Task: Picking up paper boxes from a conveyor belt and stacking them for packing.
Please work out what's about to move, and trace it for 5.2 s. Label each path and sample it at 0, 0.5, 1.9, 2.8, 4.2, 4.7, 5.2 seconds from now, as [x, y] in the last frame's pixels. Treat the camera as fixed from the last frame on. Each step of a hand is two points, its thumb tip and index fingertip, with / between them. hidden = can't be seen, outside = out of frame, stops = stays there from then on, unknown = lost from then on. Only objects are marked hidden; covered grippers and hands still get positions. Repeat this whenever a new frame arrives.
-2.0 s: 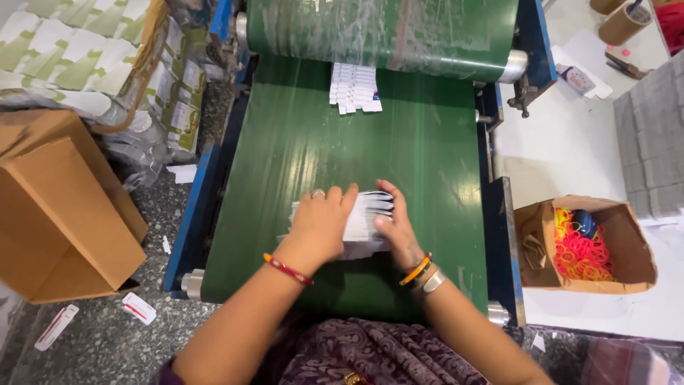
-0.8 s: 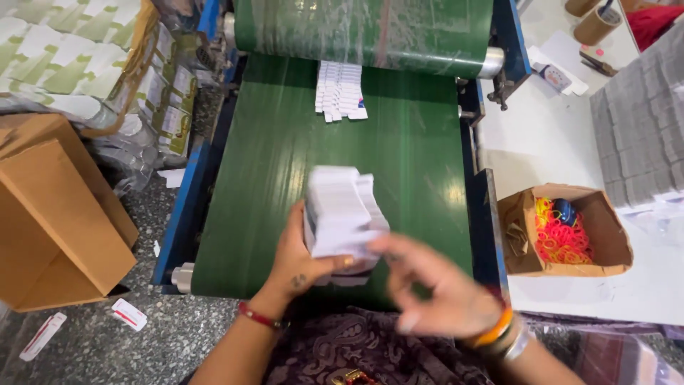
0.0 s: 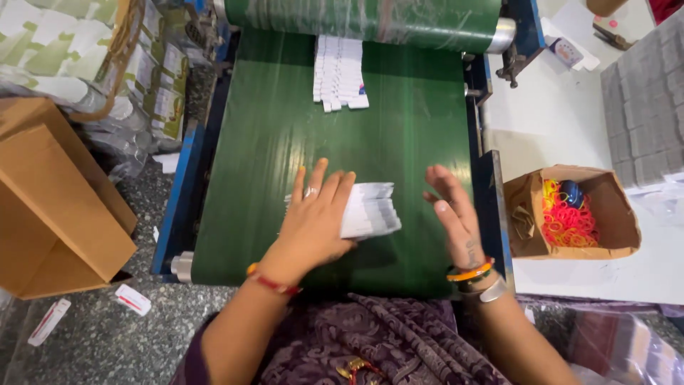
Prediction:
stack of flat white printed cartons: [351, 212] [336, 215] [666, 263] outside hidden hidden hidden
stack of flat white printed cartons: [340, 73] [340, 73] [340, 73] [340, 73] [340, 73] [332, 87] [333, 71]
left hand: [349, 238]/[343, 175] [256, 208]/[264, 176] outside outside/[482, 380] [337, 210]/[325, 194] [313, 108]/[321, 112] [317, 56]/[328, 68]
right hand: [442, 205]/[447, 169] [391, 198]/[388, 158] [643, 248]/[678, 248] [563, 213]/[563, 212] [356, 195]/[356, 176] [348, 99]/[343, 110] [347, 62]/[339, 66]

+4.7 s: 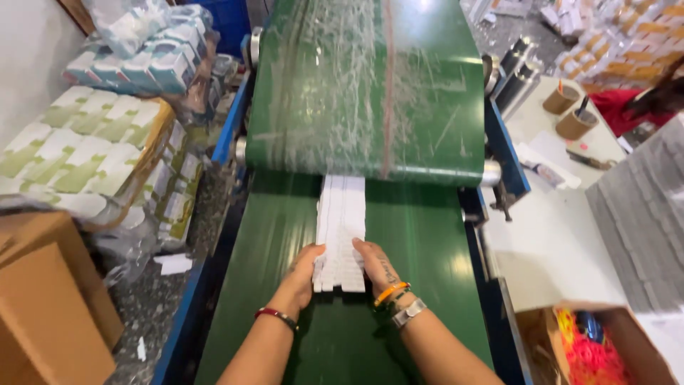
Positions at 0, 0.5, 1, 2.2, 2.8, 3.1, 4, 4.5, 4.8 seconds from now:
stack of flat white printed cartons: [340, 237] [339, 217] [346, 246] [356, 356] [352, 366] [417, 377] [389, 359] [384, 357] [380, 357]
flat white carton with baby picture: hidden hidden [351, 199] [351, 199] [351, 199] [338, 230] [382, 310] hidden hidden
left hand: [320, 244]/[326, 245] [323, 191]/[333, 200] [326, 217]/[338, 223] [352, 371]/[348, 334] [332, 295]/[324, 268] [364, 277]/[354, 246] [367, 329]/[384, 320] outside outside
right hand: [354, 238]/[348, 244] [350, 195]/[342, 198] [356, 241]/[356, 228] [425, 371]/[452, 302] [362, 377]/[365, 351] outside/[423, 364] [399, 379]/[395, 332] [392, 369]/[399, 332] [394, 371]/[398, 335]

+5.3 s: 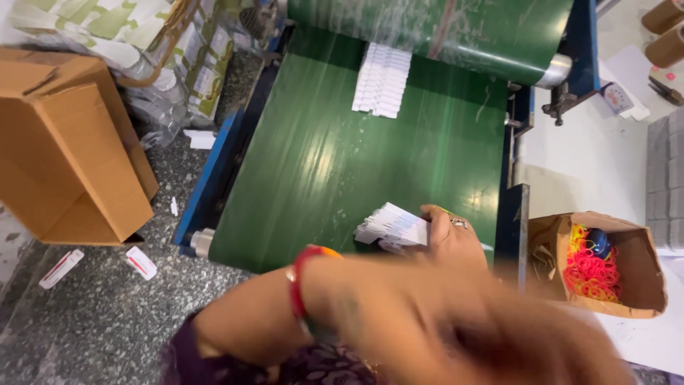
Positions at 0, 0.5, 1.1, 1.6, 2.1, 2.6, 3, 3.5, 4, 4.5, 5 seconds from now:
stack of flat white printed cartons: [402, 229] [439, 235] [433, 247] [432, 238] [407, 228] [409, 235] [384, 236] [390, 229] [379, 213] [372, 216] [427, 220]
yellow rubber band: hidden hidden hidden hidden [432, 207] hidden hidden hidden hidden [416, 188] hidden
bunch of overlapping white cartons: [382, 80] [382, 80] [395, 83] [398, 112] hidden hidden hidden hidden hidden hidden hidden
left hand: [489, 329]/[526, 294] [351, 115]/[352, 121] [367, 65]/[368, 81] [371, 101]/[363, 107] [404, 242]/[404, 197] [392, 261]/[407, 205] [373, 264]/[393, 204] [387, 258]/[415, 197] [361, 233]/[341, 170] [363, 238]/[328, 164] [320, 143]/[337, 147]
right hand: [413, 247]/[429, 213] [439, 253]/[462, 228] [439, 268]/[454, 237] [440, 261]/[449, 224] [400, 257]/[410, 204] [532, 226]/[513, 211] [402, 260]/[423, 204] [406, 260]/[434, 192] [396, 233]/[419, 194] [384, 246]/[397, 183] [418, 241]/[442, 201]

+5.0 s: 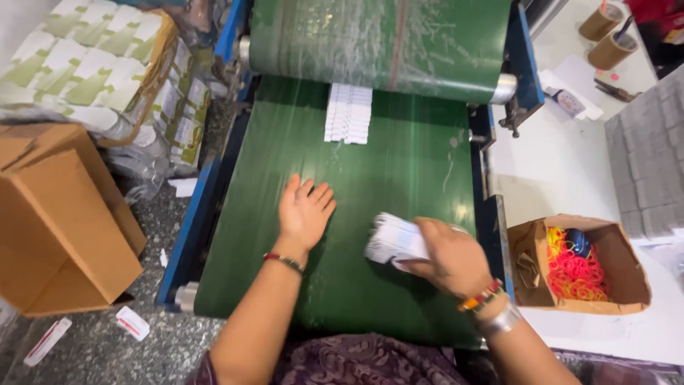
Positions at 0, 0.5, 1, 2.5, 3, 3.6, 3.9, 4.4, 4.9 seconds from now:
stack of flat white printed cartons: [404, 243] [432, 236] [427, 246] [384, 238] [409, 233] [413, 229] [416, 235] [382, 253] [391, 254]
yellow rubber band: hidden hidden hidden [405, 212] hidden hidden hidden [390, 221] hidden
bunch of overlapping white cartons: [348, 113] [352, 107] [346, 128] hidden hidden hidden hidden hidden hidden
small bunch of white printed cartons: hidden hidden hidden [353, 99] [353, 99] [357, 81] [375, 119] hidden hidden
left hand: [293, 179]/[313, 179] [328, 103]/[332, 107] [332, 112]/[326, 122] [382, 262]/[392, 182] [331, 119]/[333, 122] [345, 100]/[343, 103] [343, 152]/[340, 146] [356, 251]/[373, 205] [364, 282]/[378, 214]
right hand: [398, 264]/[416, 222] [423, 261]/[442, 226] [424, 273]/[438, 232] [377, 271]/[386, 212] [399, 265]/[415, 213] [401, 265]/[419, 212] [405, 269]/[416, 218] [371, 288]/[373, 227] [473, 229]/[457, 206]

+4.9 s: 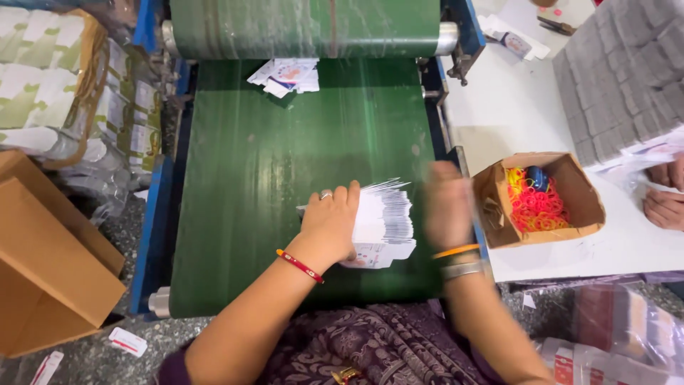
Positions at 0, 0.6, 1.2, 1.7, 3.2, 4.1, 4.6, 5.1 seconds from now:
stack of flat white printed cartons: [369, 222] [357, 251] [336, 219] [305, 191] [312, 219] [532, 288] [631, 220] [627, 235]
loose bunch of white printed cartons: [285, 76] [285, 76] [285, 76] [285, 76] [285, 76] [285, 76] [280, 110] [293, 145]
left hand: [347, 255]/[351, 184] [322, 252]/[354, 234] [351, 258]/[312, 196] [300, 198]/[304, 169] [233, 204]/[248, 174] [246, 213]/[228, 194] [255, 112]/[247, 127] [279, 178]/[276, 187]
right hand: [448, 184]/[431, 165] [415, 205]/[369, 215] [402, 289]/[375, 227] [369, 301]/[362, 278] [344, 206]/[403, 129] [522, 328]/[512, 256] [599, 235]/[642, 192] [602, 246]/[622, 239]

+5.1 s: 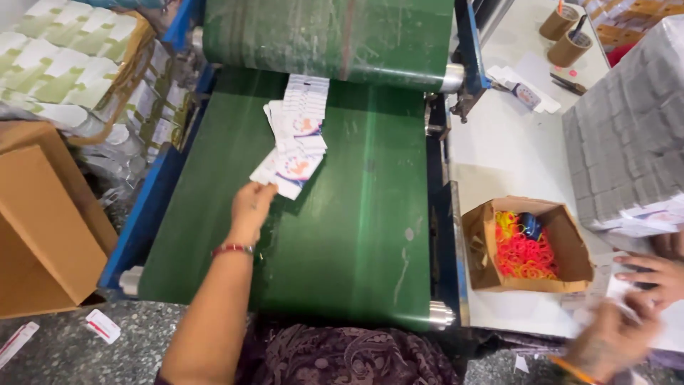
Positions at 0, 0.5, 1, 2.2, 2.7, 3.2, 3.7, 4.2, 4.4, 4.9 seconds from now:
loose bunch of white printed cartons: [291, 155] [256, 246] [220, 242] [306, 252] [371, 202] [376, 174] [379, 176] [360, 178] [323, 192] [278, 222]
long bunch of overlapping white cartons: [307, 98] [307, 98] [307, 98] [307, 98] [307, 98] [314, 109] [319, 121] [328, 171] [325, 188] hidden
left hand: [273, 186]/[270, 194] [283, 278]/[286, 274] [251, 222]/[257, 221] [282, 285]/[279, 224] [273, 193]/[280, 189] [293, 97]/[308, 105] [308, 101]/[309, 107] [317, 197]/[320, 183] [313, 217]/[318, 194] [323, 247]/[321, 198]
right hand: [592, 300]/[615, 295] [325, 196]/[354, 183] [317, 225]/[329, 205] [349, 259]/[366, 230] [385, 213]/[398, 201] [382, 218]/[395, 205] [381, 228]/[393, 218] [381, 206]/[386, 185] [348, 226]/[362, 200] [326, 254]/[357, 200]

